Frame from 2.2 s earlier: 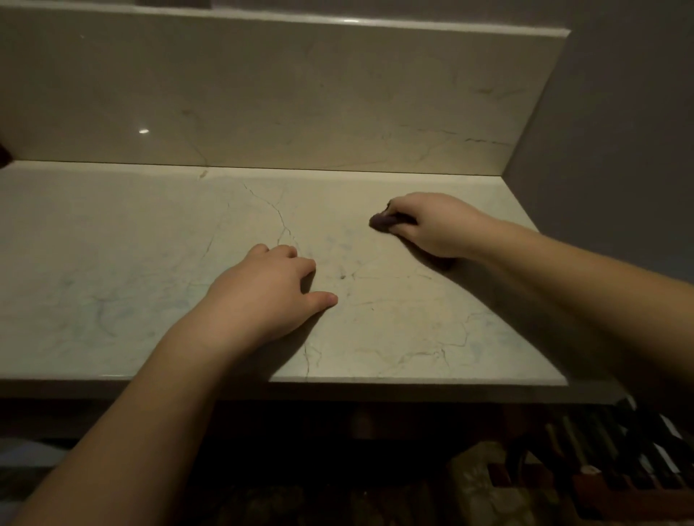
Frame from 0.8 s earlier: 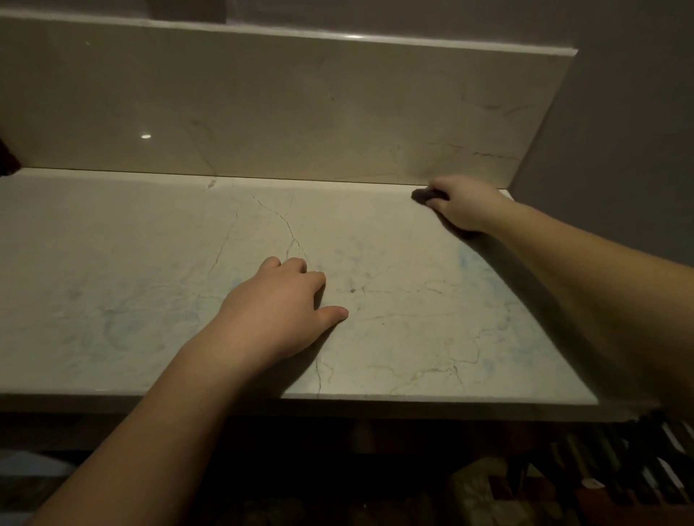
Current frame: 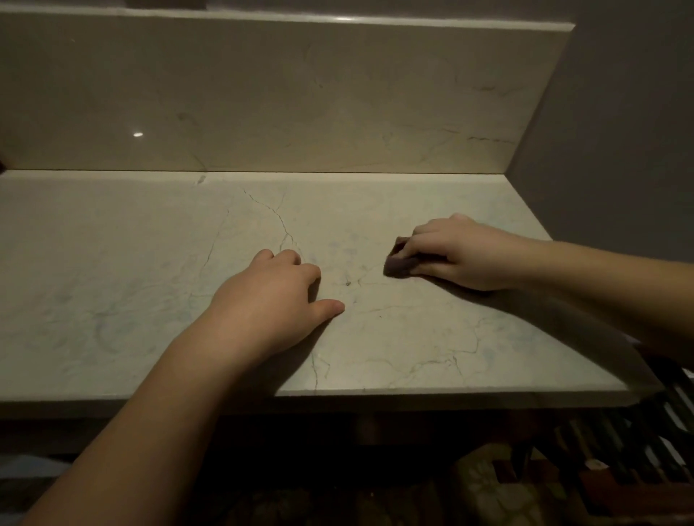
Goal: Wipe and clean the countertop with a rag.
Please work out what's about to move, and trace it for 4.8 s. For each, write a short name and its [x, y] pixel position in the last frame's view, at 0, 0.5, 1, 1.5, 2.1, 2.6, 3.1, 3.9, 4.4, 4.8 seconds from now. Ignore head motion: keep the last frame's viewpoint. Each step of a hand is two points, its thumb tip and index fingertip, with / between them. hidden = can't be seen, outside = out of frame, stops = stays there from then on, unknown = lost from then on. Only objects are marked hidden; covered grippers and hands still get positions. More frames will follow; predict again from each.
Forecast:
brown rag: [401, 261] [397, 314] [396, 341] [381, 351] [459, 353] [467, 345] [435, 249] [444, 179] [474, 173] [476, 245]
left hand: [346, 293]/[321, 268] [345, 299]/[315, 284] [344, 298]/[315, 279] [340, 298]/[313, 277] [344, 298]/[315, 281] [392, 297]/[371, 273] [422, 300]/[399, 282] [422, 300]/[399, 275] [423, 297]/[402, 274] [427, 295]/[405, 271]
right hand: [406, 263]/[393, 257] [401, 320]/[384, 310] [397, 349]/[385, 333] [383, 358]/[372, 342] [463, 361]/[447, 336] [476, 352]/[451, 333] [439, 249]/[430, 244] [443, 176]/[447, 178] [481, 172]/[480, 173] [481, 250]/[466, 243]

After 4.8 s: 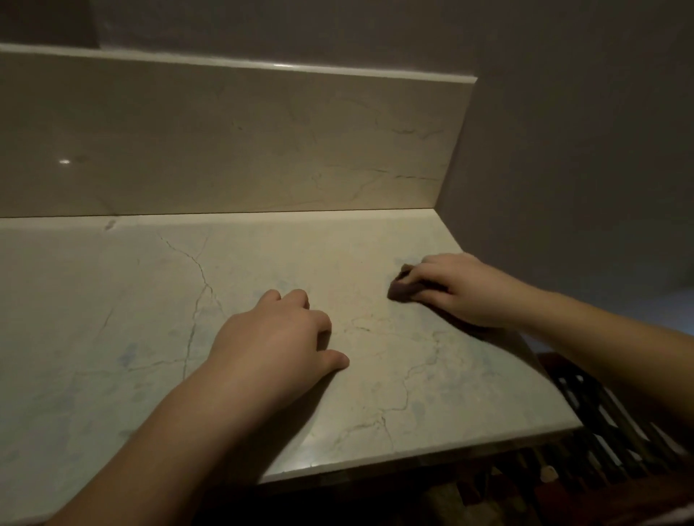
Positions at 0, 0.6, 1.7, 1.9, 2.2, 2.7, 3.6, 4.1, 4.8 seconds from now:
brown rag: [406, 285] [418, 265] [441, 271] [452, 299] [429, 257] [516, 480] outside outside outside
left hand: [355, 347]/[335, 319] [400, 342]/[377, 309] [404, 347]/[377, 315] [405, 347]/[376, 324] [402, 351]/[372, 328] [402, 351]/[370, 347] outside outside outside
right hand: [411, 291]/[397, 283] [424, 268]/[409, 264] [442, 275]/[425, 270] [458, 299]/[439, 295] [432, 257]/[419, 253] [518, 472]/[475, 457] outside outside outside

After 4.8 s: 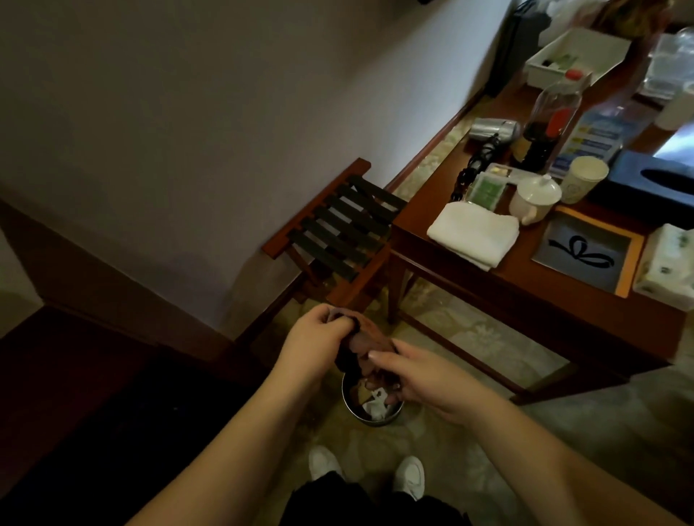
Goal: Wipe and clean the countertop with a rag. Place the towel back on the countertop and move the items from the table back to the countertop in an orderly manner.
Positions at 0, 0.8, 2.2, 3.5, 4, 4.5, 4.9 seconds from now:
brown rag: [365, 347] [360, 304] [349, 306] [343, 297] stops
folded white towel: [474, 233] [474, 233] [474, 233] [474, 233] [475, 233] [470, 242] [454, 244]
left hand: [351, 319]/[355, 317] [328, 285]/[344, 272] [296, 296]/[306, 290] [369, 249]/[375, 256] [455, 211]/[443, 206] [458, 235]/[432, 233] [449, 237]/[434, 237]
right hand: [366, 353]/[358, 347] [374, 261]/[350, 274] [365, 286]/[369, 289] [418, 270]/[415, 273] [501, 230]/[516, 232] [494, 241]/[513, 239] [480, 228]/[480, 233]

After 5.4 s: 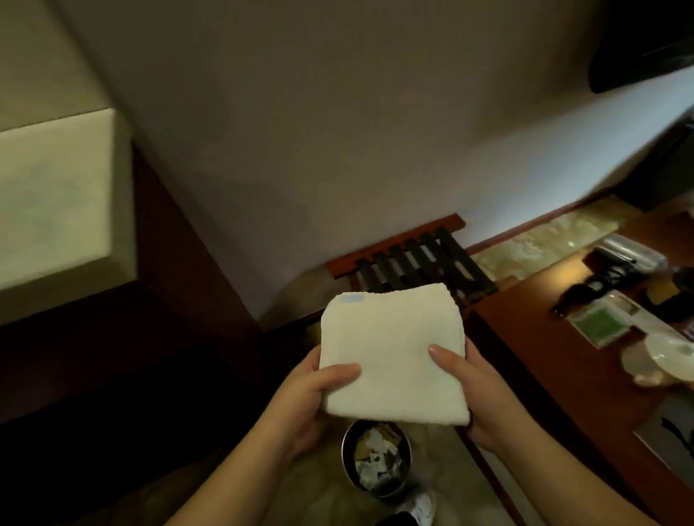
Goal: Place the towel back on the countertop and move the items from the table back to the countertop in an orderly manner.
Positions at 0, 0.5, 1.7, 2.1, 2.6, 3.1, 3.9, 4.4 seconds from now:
folded white towel: [393, 354] outside outside outside outside outside outside hidden
left hand: [368, 377]/[357, 342] outside outside outside outside outside outside [113, 467]/[124, 466]
right hand: [424, 351]/[432, 323] outside outside outside outside outside outside outside/[223, 505]

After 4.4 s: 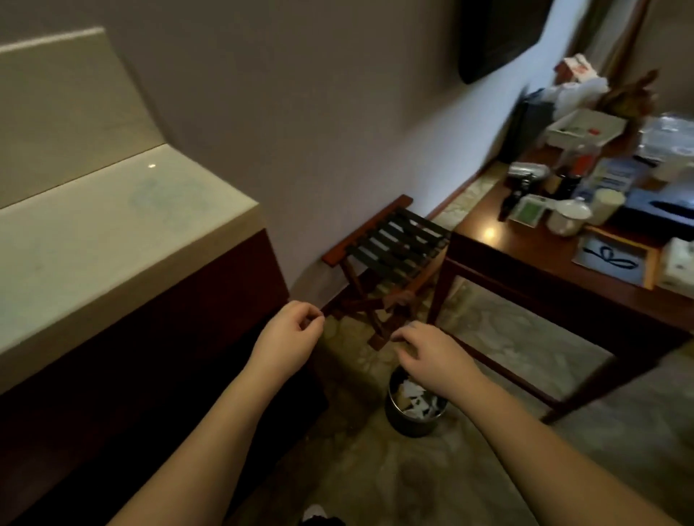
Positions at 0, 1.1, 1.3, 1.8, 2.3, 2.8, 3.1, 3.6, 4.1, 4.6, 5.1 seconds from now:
gray and orange booklet with a bow design: [615, 258] [615, 258] [615, 258] [615, 258] [614, 258] [625, 258] [632, 259] [578, 222] [411, 250] [176, 410] outside
soft white tissue pack: [678, 266] [678, 266] [678, 266] [678, 266] [678, 266] [693, 268] outside [659, 198] [472, 207] [263, 298] outside
left hand: [325, 310]/[327, 313] [529, 244]/[528, 247] [554, 239]/[551, 242] [600, 248]/[584, 247] [598, 255]/[571, 248] [616, 260]/[602, 258] [618, 260]/[613, 255] [561, 233]/[554, 223] [399, 284]/[387, 269] [174, 476]/[151, 458] outside
right hand: [392, 342]/[385, 330] [651, 324]/[658, 330] [693, 307]/outside outside outside outside outside [686, 202]/[670, 213] [517, 216]/[478, 215] [302, 312]/[279, 298] [13, 345]/outside

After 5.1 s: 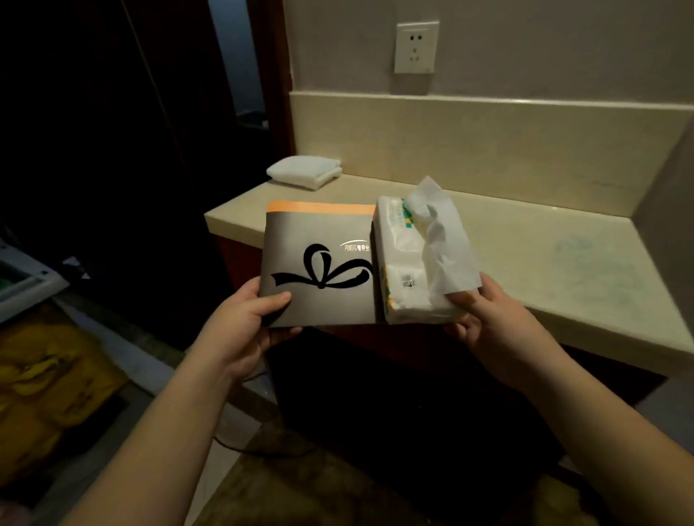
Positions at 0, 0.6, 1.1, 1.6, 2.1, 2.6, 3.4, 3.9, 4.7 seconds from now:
gray and orange booklet with a bow design: [322, 265] [302, 179] [268, 201] [266, 203] [267, 199] [263, 197] [278, 195] hidden hidden
soft white tissue pack: [424, 258] [368, 161] [352, 171] [335, 172] [328, 169] [325, 169] [327, 172] hidden hidden
left hand: [288, 295]/[292, 274] [274, 199]/[276, 185] [239, 206]/[240, 206] [235, 199]/[220, 197] [240, 198]/[222, 196] [240, 196]/[224, 192] [409, 248]/[410, 252] outside outside
right hand: [443, 290]/[440, 268] [379, 176]/[373, 175] [359, 177]/[361, 181] [341, 175]/[349, 185] [337, 177]/[346, 184] [342, 172]/[353, 184] [433, 312]/[440, 301] outside unknown

